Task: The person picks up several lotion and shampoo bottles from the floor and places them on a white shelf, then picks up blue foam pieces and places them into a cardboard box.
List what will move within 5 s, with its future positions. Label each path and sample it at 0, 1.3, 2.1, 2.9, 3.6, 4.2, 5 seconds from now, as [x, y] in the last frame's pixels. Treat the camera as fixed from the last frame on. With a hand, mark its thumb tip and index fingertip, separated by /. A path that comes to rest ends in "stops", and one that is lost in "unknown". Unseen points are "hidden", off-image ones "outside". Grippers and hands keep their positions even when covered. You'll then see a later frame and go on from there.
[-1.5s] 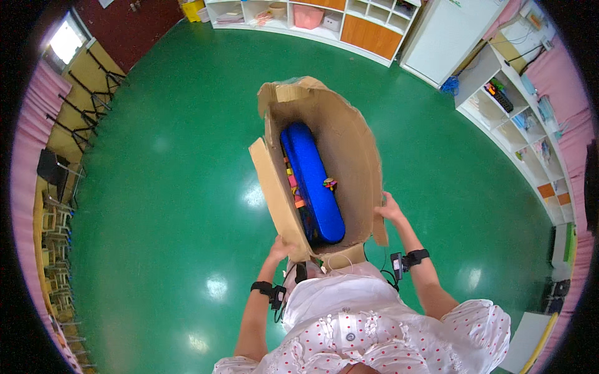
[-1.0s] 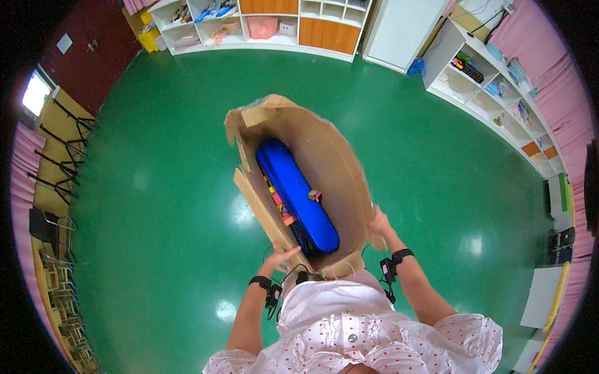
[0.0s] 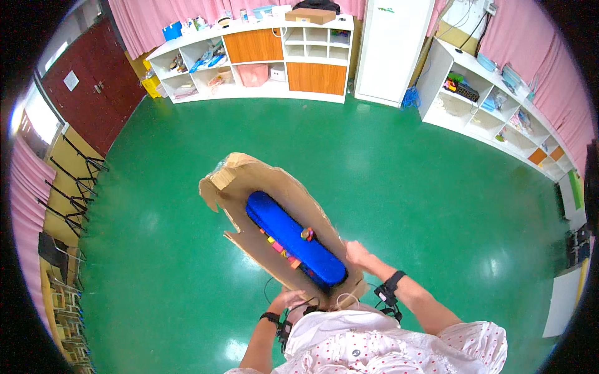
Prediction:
large open cardboard box: [283, 234] [284, 170] [287, 103] [287, 88] [290, 76] [292, 76] [296, 70]
left hand: [300, 289]/[296, 284] [278, 184]/[282, 186] [271, 115]/[273, 116] [282, 89]/[283, 91] [280, 67]/[280, 67] [264, 73]/[267, 77] [269, 67]/[269, 68]
right hand: [349, 249]/[345, 242] [334, 115]/[329, 116] [323, 68]/[324, 70] [321, 54]/[322, 55] [323, 52]/[322, 52] [325, 49]/[325, 48] [328, 50]/[329, 52]

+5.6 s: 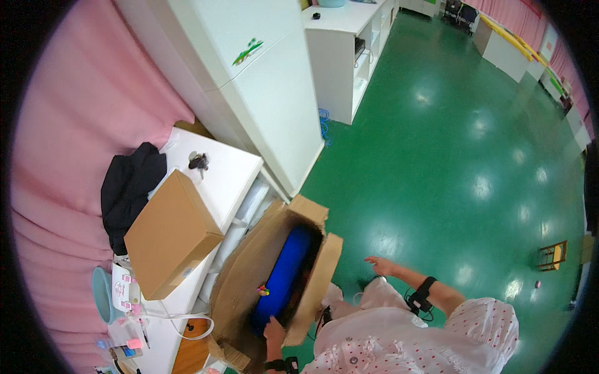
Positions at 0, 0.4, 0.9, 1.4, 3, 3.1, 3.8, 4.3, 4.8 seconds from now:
large open cardboard box: [273, 285] [257, 273] stops
left hand: [283, 317]/[273, 308] [454, 236]/[456, 211] [522, 197]/[525, 183] [517, 178]/[523, 170] [572, 227]/[572, 228] [572, 229]/[572, 230] [538, 283]/[541, 277] [546, 285]/[549, 284] unknown
right hand: [368, 267]/[361, 259] [465, 217]/[446, 210] [507, 190]/[494, 183] [542, 180]/[545, 171] [574, 249]/[573, 252] [574, 250]/[573, 253] [535, 308]/[533, 308] [538, 301]/[537, 302] unknown

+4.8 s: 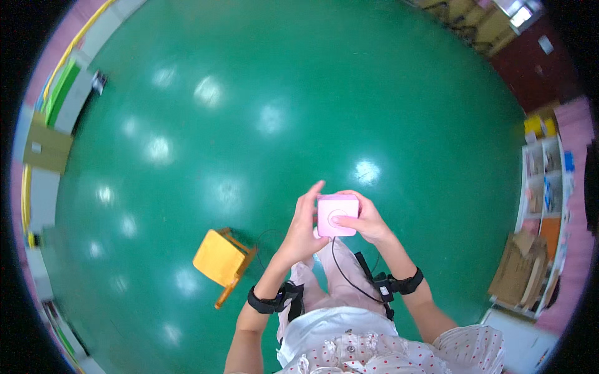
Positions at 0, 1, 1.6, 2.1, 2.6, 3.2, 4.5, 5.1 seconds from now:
small pink square box: [337, 215] [491, 289] [532, 270] [546, 278] [546, 273] [543, 284] hidden hidden
left hand: [331, 235]/[323, 187] [492, 288]/[494, 278] [534, 267]/[532, 264] [548, 275]/[546, 272] [548, 270]/[546, 270] [543, 282]/[543, 281] [537, 289]/[537, 295] [509, 306]/[509, 303]
right hand: [336, 220]/[335, 194] [492, 289]/[490, 288] [534, 272]/[532, 271] [548, 279]/[546, 279] [547, 275]/[544, 275] [545, 284]/[543, 286] [534, 291]/[532, 289] [525, 310]/[521, 312]

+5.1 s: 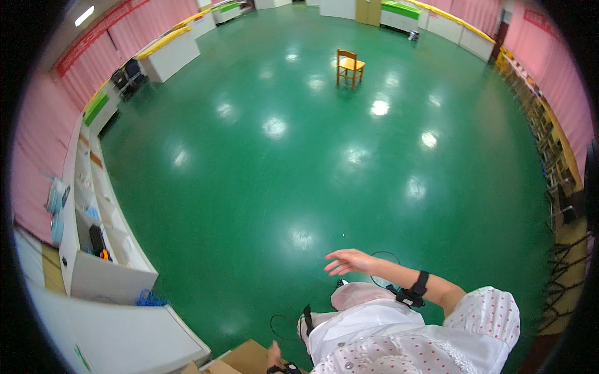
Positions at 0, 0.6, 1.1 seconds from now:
left hand: [277, 344]/[281, 352] [255, 228]/[251, 226] [232, 174]/[227, 175]
right hand: [338, 253]/[329, 258] [355, 200]/[353, 201] [353, 121]/[354, 124]

